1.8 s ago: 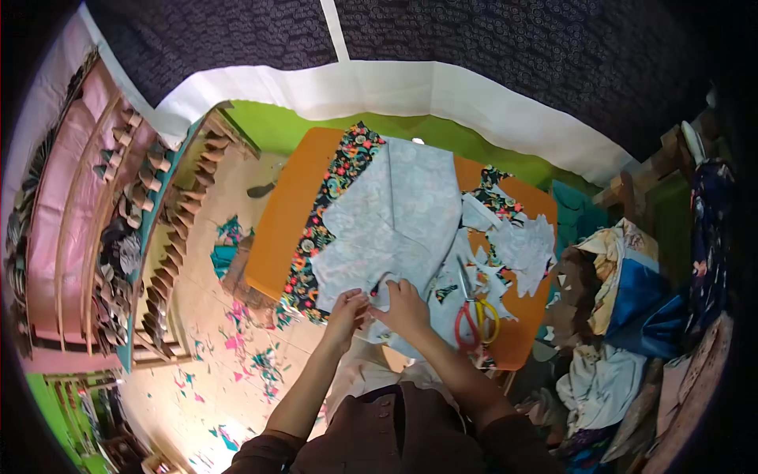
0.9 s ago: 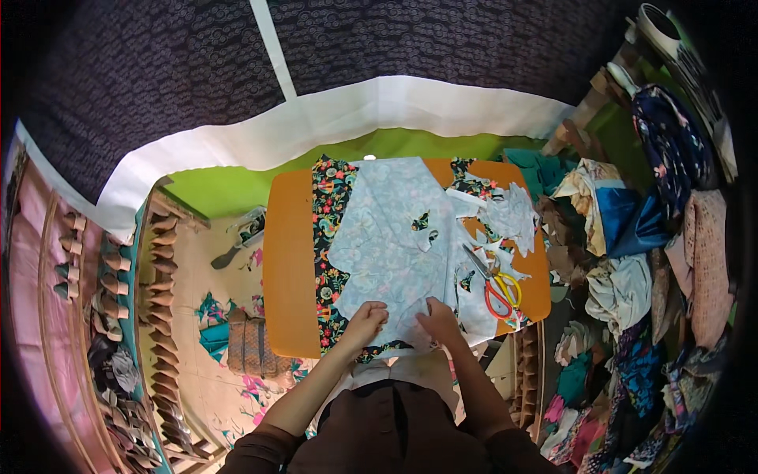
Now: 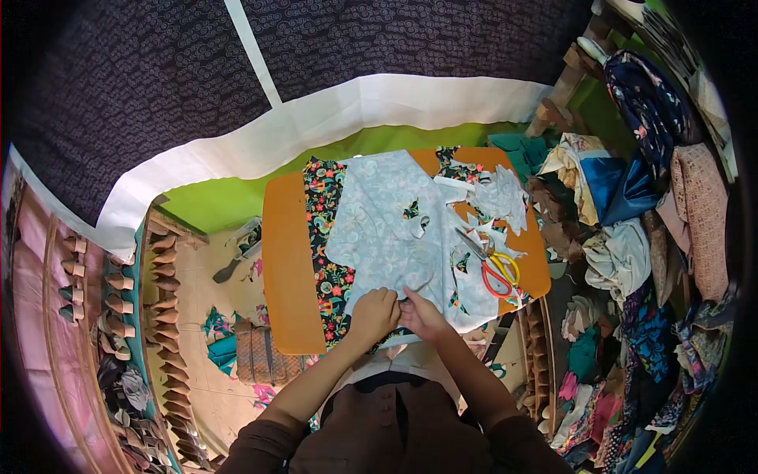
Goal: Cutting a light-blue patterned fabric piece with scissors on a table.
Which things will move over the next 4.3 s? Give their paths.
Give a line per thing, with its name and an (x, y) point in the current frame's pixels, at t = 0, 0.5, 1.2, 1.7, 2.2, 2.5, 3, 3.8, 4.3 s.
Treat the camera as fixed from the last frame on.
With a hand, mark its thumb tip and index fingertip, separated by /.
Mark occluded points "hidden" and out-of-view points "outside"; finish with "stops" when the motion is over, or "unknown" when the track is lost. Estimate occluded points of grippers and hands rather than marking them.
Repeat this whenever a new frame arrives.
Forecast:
scissors with red and yellow handles: (488, 261) (488, 261) (486, 254) (484, 257) (478, 259) (495, 254) (470, 333) (447, 345) (442, 346)
large light-blue fabric with dark floral reverse: (383, 241) (380, 231) (383, 242) (386, 241) (392, 244) (392, 246) (387, 249) (389, 254) (388, 255)
left hand: (397, 306)/(392, 300) (360, 247)/(359, 245) (398, 303)/(403, 310) (397, 300)/(398, 306) (412, 293)/(414, 296) (415, 302)/(413, 307) (416, 322)/(418, 327) (419, 341)/(416, 341) (417, 341)/(417, 341)
right hand: (405, 291)/(397, 297) (382, 241)/(369, 237) (480, 272)/(480, 261) (497, 278)/(494, 259) (483, 285)/(486, 252) (485, 287)/(491, 255) (495, 357)/(474, 340) (471, 367)/(450, 353) (459, 357)/(444, 356)

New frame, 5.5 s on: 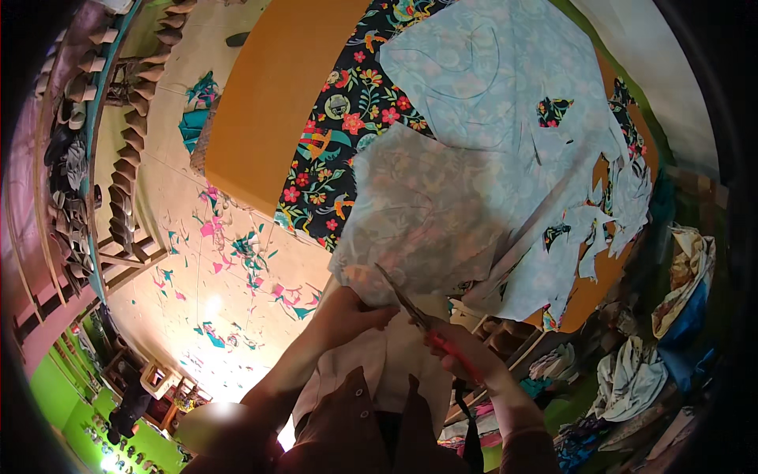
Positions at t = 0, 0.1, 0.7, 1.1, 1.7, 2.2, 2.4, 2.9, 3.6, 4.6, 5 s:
scissors with red and yellow handles: (428, 328) (423, 331) (422, 325) (449, 306) (519, 259) (454, 297) (441, 294) (436, 296) (436, 295) (448, 290) (458, 281)
large light-blue fabric with dark floral reverse: (468, 142) (467, 143) (465, 142) (487, 120) (507, 103) (487, 124) (492, 123) (490, 122) stops
left hand: (395, 310)/(391, 310) (386, 314)/(380, 311) (370, 304)/(370, 284) (407, 237)/(398, 242) (487, 163)/(468, 177) (442, 217)/(432, 212) (441, 215)/(432, 209) (436, 230)/(430, 218) (441, 246)/(435, 231) (431, 254)/(427, 235) (423, 256)/(419, 235)
right hand: (431, 346)/(414, 326) (433, 361)/(411, 328) (423, 355)/(407, 324) (480, 334)/(433, 310) (561, 296)/(494, 260) (472, 323)/(431, 291) (445, 311)/(423, 287) (461, 313)/(407, 297) (448, 302)/(415, 304) (453, 297)/(418, 290) (480, 295)/(427, 283)

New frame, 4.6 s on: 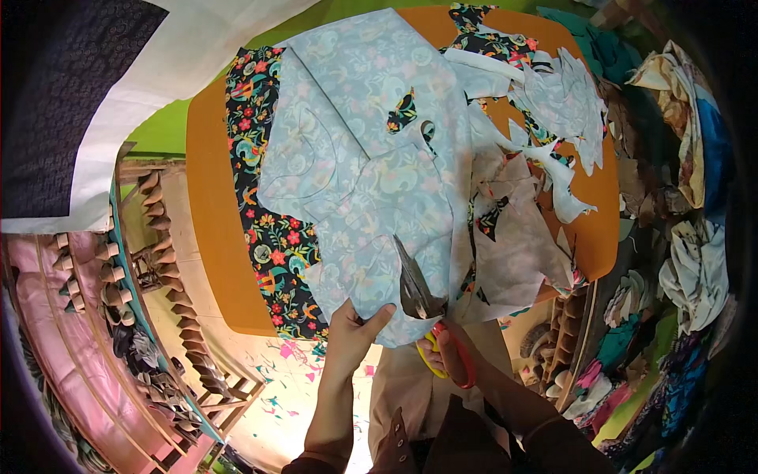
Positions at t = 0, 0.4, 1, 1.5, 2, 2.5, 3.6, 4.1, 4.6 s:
scissors with red and yellow handles: (435, 322) (430, 314) (440, 322) (445, 320) (461, 309) (459, 308) (433, 297) (441, 292) (459, 278)
large light-blue fabric with dark floral reverse: (373, 175) (373, 176) (376, 178) (371, 177) (367, 169) (364, 174) (340, 179) (347, 174) (347, 177)
left hand: (391, 308)/(385, 293) (386, 312)/(381, 296) (348, 306)/(333, 290) (397, 289)/(392, 271) (398, 297)/(397, 283) (397, 303)/(393, 283) (396, 286)/(385, 281) (394, 295)/(384, 280) (394, 298)/(386, 278)
right hand: (435, 328)/(413, 333) (443, 321)/(416, 325) (443, 339)/(429, 334) (458, 327)/(440, 331) (471, 332)/(457, 312) (465, 323)/(458, 315) (456, 316)/(442, 316) (454, 312)/(453, 294) (469, 302)/(460, 281)

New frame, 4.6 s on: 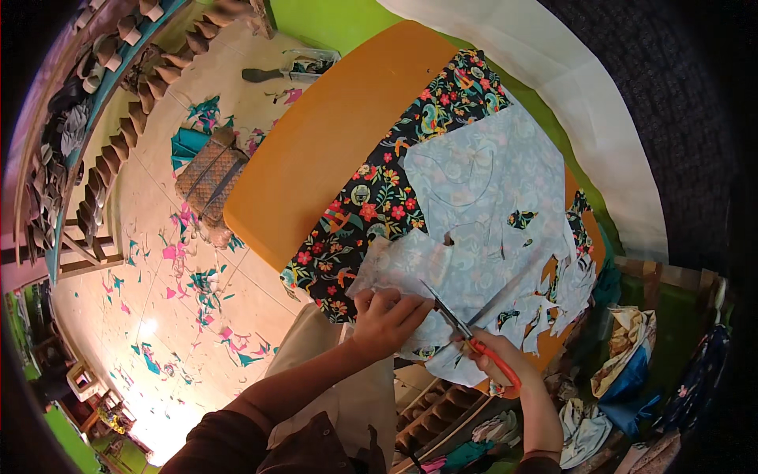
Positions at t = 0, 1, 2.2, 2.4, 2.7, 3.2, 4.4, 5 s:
scissors with red and yellow handles: (468, 338) (462, 342) (426, 324) (425, 328) (428, 326) (421, 332) (440, 330) (450, 323)
rounded light-blue patterned fabric piece: hidden hidden (441, 238) (446, 247) (441, 260) (428, 270) (424, 289) (424, 291)
left hand: (413, 319)/(428, 302) (389, 331)/(414, 318) (413, 266)/(420, 267) (423, 261)/(425, 264) (423, 273)/(421, 270) (419, 288)/(408, 295) (410, 322)/(411, 318) (404, 323)/(404, 320)
right hand: (469, 358)/(460, 340) (477, 357)/(452, 351) (441, 351)/(406, 327) (435, 359)/(405, 326) (439, 362)/(408, 323) (436, 367)/(402, 332) (472, 360)/(414, 330) (487, 351)/(421, 320)

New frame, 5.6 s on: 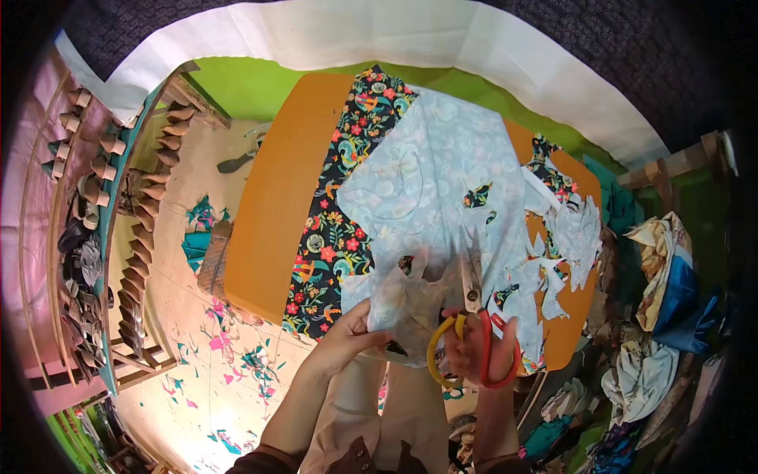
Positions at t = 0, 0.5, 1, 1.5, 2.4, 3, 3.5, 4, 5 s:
scissors with red and yellow handles: (473, 308) (484, 309) (611, 293) (635, 332) (641, 326) (648, 340) (658, 355) (645, 357) (618, 350)
rounded light-blue patterned fabric piece: (403, 302) (427, 322) (560, 300) (654, 251) (678, 239) (681, 252) (679, 255) (680, 275) (657, 285)
left hand: (392, 333)/(394, 309) (436, 360)/(436, 303) (551, 332)/(548, 318) (655, 287)/(643, 266) (680, 272)/(670, 258) (680, 285)/(672, 266) (677, 295)/(671, 275) (678, 320)/(676, 285) (665, 312)/(655, 308)
right hand: (524, 315)/(447, 315) (468, 333)/(456, 308) (586, 325)/(587, 289) (638, 371)/(615, 320) (657, 348)/(617, 308) (664, 361)/(623, 325) (666, 389)/(636, 342) (654, 382)/(627, 340) (623, 351)/(609, 341)

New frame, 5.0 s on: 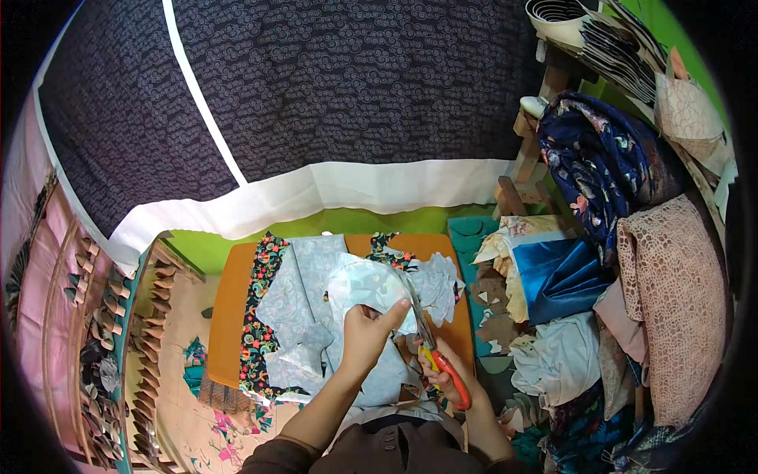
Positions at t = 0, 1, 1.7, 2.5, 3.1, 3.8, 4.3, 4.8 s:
rounded light-blue patterned fabric piece: (370, 290) (372, 295) (375, 296) (373, 298) (372, 300) (361, 305) (361, 302) (364, 299)
left hand: (403, 302)/(398, 304) (407, 314)/(399, 321) (413, 323)/(382, 336) (403, 308)/(389, 322) (397, 331)/(383, 317) (386, 332)/(363, 338) (388, 316)/(374, 301) (394, 316)/(372, 280)
right hand: (433, 345)/(415, 342) (439, 346)/(415, 352) (445, 367)/(424, 352) (434, 368)/(419, 357) (432, 361)/(415, 357) (428, 372)/(410, 358) (421, 364)/(406, 356) (437, 373)/(414, 355)

